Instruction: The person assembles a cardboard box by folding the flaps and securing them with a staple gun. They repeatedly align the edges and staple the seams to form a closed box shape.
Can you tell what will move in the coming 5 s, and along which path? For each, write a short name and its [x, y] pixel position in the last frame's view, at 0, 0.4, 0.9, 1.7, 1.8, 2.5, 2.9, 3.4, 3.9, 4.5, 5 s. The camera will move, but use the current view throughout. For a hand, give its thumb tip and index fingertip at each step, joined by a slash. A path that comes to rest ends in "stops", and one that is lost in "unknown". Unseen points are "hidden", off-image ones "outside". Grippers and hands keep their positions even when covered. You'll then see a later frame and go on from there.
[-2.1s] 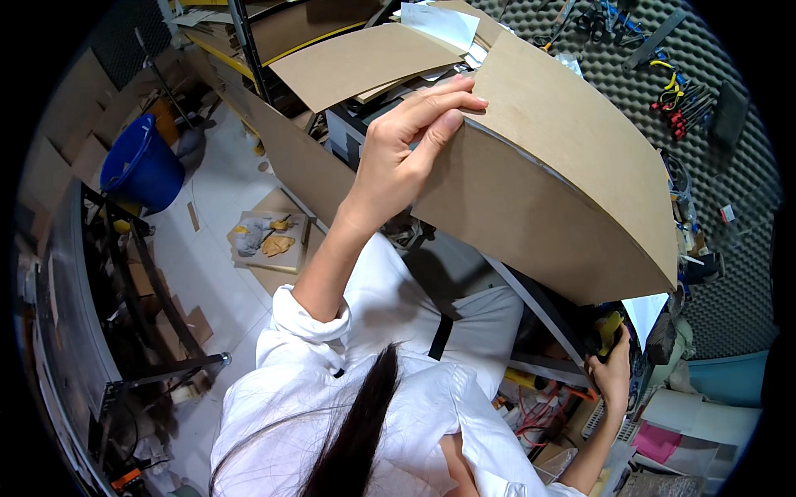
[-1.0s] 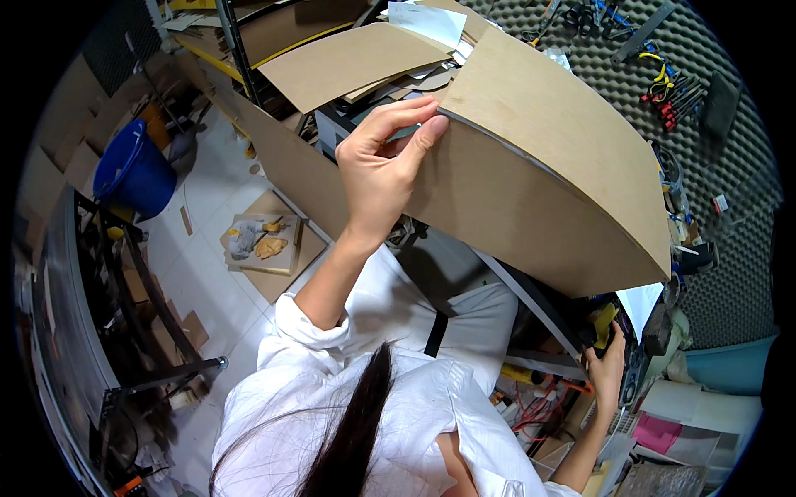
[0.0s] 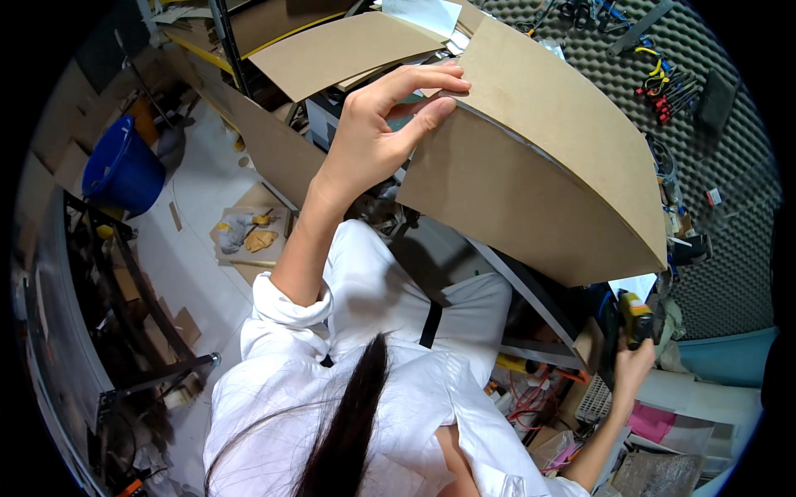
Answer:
yellow and black pneumatic staple gun: [634, 323] [738, 266] [586, 83] [582, 82] [583, 83] [579, 83] [578, 82] [690, 161] [724, 292] [709, 288] [703, 282]
left hand: [452, 104]/[465, 87] [452, 104]/[467, 87] [445, 104]/[464, 87] [450, 104]/[467, 88] [451, 104]/[467, 88] [451, 104]/[467, 86] [449, 101]/[465, 85] [421, 75]/[440, 59] [477, 88]/[479, 54] [636, 240]/[647, 226] [635, 236]/[650, 225]
right hand: [625, 334]/[639, 326] [747, 277]/[745, 277] [580, 62]/[593, 65] [566, 63]/[585, 77] [566, 62]/[583, 76] [561, 63]/[588, 77] [558, 60]/[575, 69] [699, 130]/[692, 123] [726, 280]/[724, 276] [713, 270]/[709, 265] [706, 267]/[706, 255]

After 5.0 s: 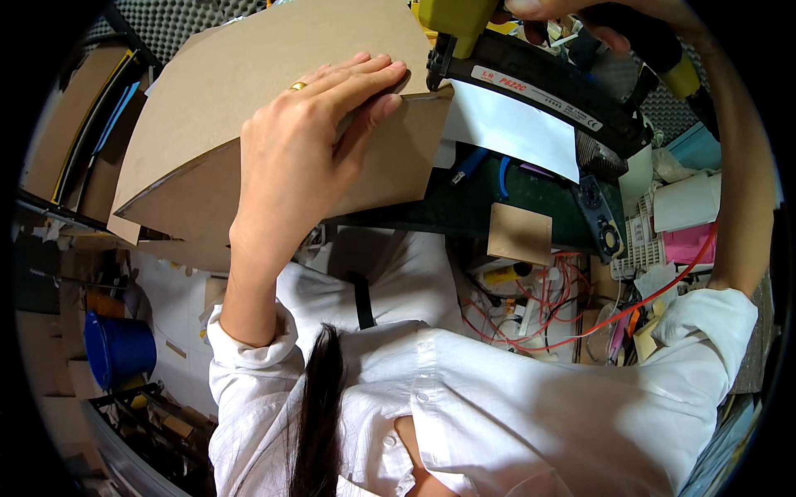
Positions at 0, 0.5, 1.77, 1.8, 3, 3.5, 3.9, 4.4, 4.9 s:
yellow and black pneumatic staple gun: [553, 52] [544, 53] [549, 56] [542, 56] [327, 27] [312, 36] [319, 36] [306, 45] [287, 55]
left hand: [384, 102]/[398, 68] [387, 99]/[397, 70] [380, 98]/[405, 67] [382, 97]/[406, 66] [227, 150]/[225, 114] [227, 153]/[224, 113] [237, 146]/[224, 114] [223, 147]/[223, 118] [222, 149]/[221, 117]
right hand: [508, 25]/[529, 15] [505, 19]/[522, 12] [508, 15]/[527, 18] [510, 15]/[529, 18] [270, 26]/[321, 11] [251, 39]/[313, 17] [257, 42]/[313, 17] [241, 43]/[285, 17] [217, 56]/[266, 33]

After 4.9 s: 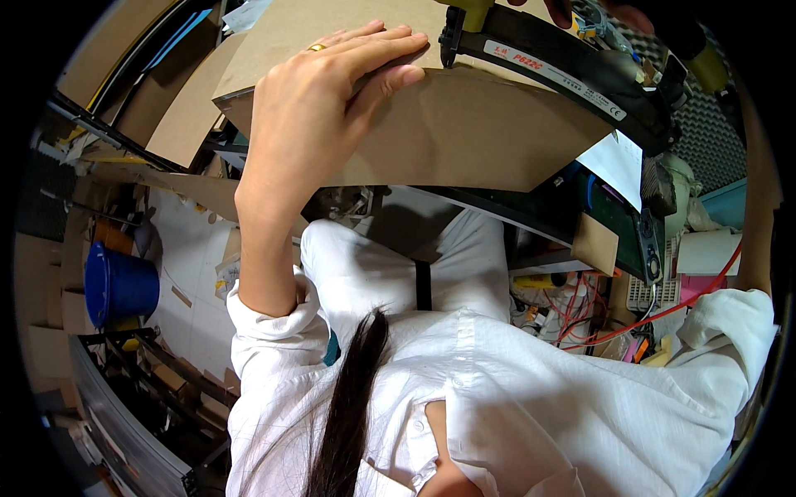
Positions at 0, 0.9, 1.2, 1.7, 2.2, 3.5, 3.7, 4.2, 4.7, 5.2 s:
yellow and black pneumatic staple gun: [572, 40] outside outside outside outside [666, 94] [663, 91] [653, 91] stops
left hand: [418, 73]/[418, 42] [361, 85]/[301, 48] [346, 78]/[304, 53] [312, 80]/[301, 56] [314, 79]/[301, 54] [525, 95]/[522, 60] [519, 91]/[521, 62] [516, 88]/[518, 62] [509, 86]/[518, 59] [498, 82]/[520, 60]
right hand: outside/[535, 2] outside outside outside outside [645, 74]/[635, 68] [644, 72]/[635, 62] [638, 62]/[624, 52] [636, 59]/[629, 47] [636, 56]/[629, 47]

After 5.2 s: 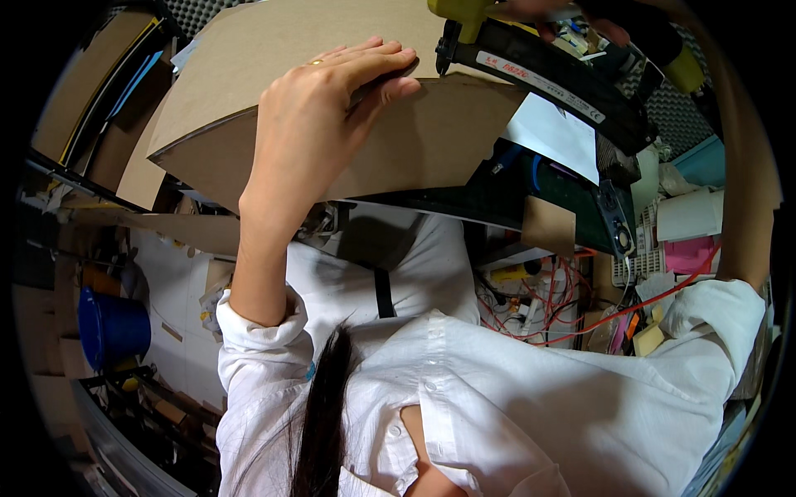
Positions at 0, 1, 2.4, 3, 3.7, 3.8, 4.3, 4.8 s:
yellow and black pneumatic staple gun: [551, 47] [564, 196] [661, 278] [575, 251] [586, 268] [590, 272] [621, 313] [584, 288]
left hand: [391, 83]/[410, 54] [315, 98]/[292, 69] [276, 114]/[270, 77] [512, 269]/[543, 171] [457, 324]/[489, 244] [466, 338]/[499, 251] [462, 284]/[492, 270] [460, 278]/[475, 265]
right hand: [520, 10]/[527, 7] [575, 210]/[572, 175] [683, 305]/[673, 281] [622, 262]/[599, 228] [630, 284]/[616, 252] [636, 288]/[617, 268] [610, 304]/[606, 305] [586, 280]/[581, 284]

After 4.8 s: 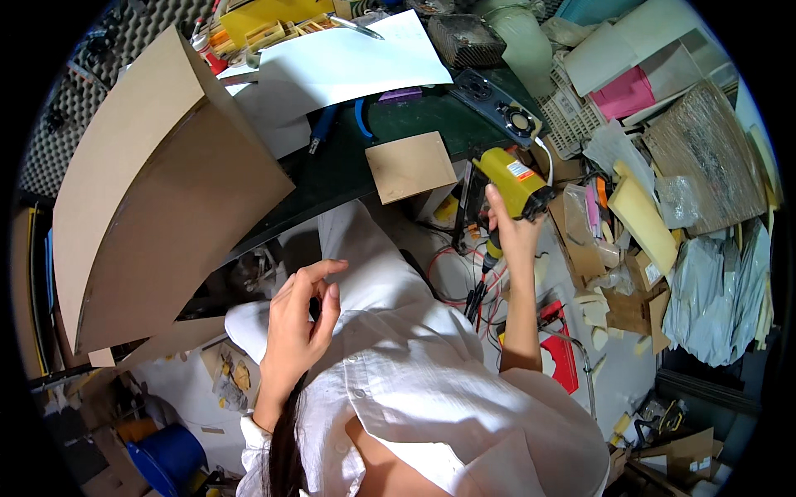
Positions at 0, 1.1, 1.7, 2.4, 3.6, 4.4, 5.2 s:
yellow and black pneumatic staple gun: [500, 199] [577, 215] [526, 207] [514, 219] [510, 207] [507, 213] [512, 185]
left hand: [331, 286]/[337, 265] [576, 322]/[577, 244] outside/[191, 0] [300, 40]/[291, 43] [291, 48]/[290, 50] [291, 43]/[291, 43] [298, 13]/[292, 19]
right hand: [494, 190]/[496, 196] [599, 176]/[584, 206] [590, 191]/[555, 157] [576, 229]/[532, 237] [560, 212]/[521, 234] [554, 221]/[516, 235] [546, 201]/[512, 181]

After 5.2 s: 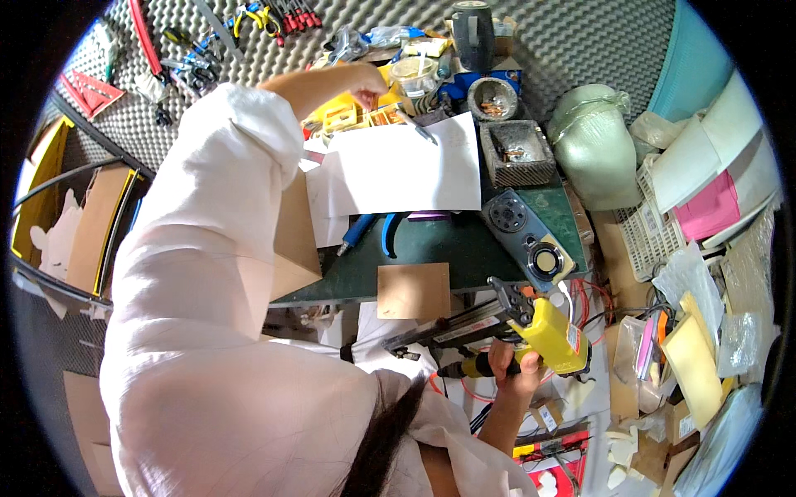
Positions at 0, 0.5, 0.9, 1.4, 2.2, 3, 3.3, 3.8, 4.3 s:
yellow and black pneumatic staple gun: [507, 333] [514, 332] [494, 321] [360, 351] [290, 355] [292, 346] [341, 321] [384, 343] [490, 291]
copper-colored strip of staples: hidden [366, 115] [403, 119] [257, 344] [219, 339] hidden hidden hidden hidden
left hand: [380, 94]/[374, 100] [375, 102]/[370, 107] [403, 115]/[402, 132] [253, 355]/[256, 327] [220, 351]/[217, 328] [219, 341]/[209, 304] [175, 407]/[204, 381] [187, 334]/[177, 318] [148, 300]/[142, 282]
right hand: [532, 360]/[516, 326] [533, 359]/[515, 330] [552, 338]/[508, 310] [442, 357]/[369, 336] [331, 350]/[286, 337] [335, 332]/[289, 330] [419, 291]/[349, 316] [469, 357]/[378, 379] [522, 335]/[530, 259]

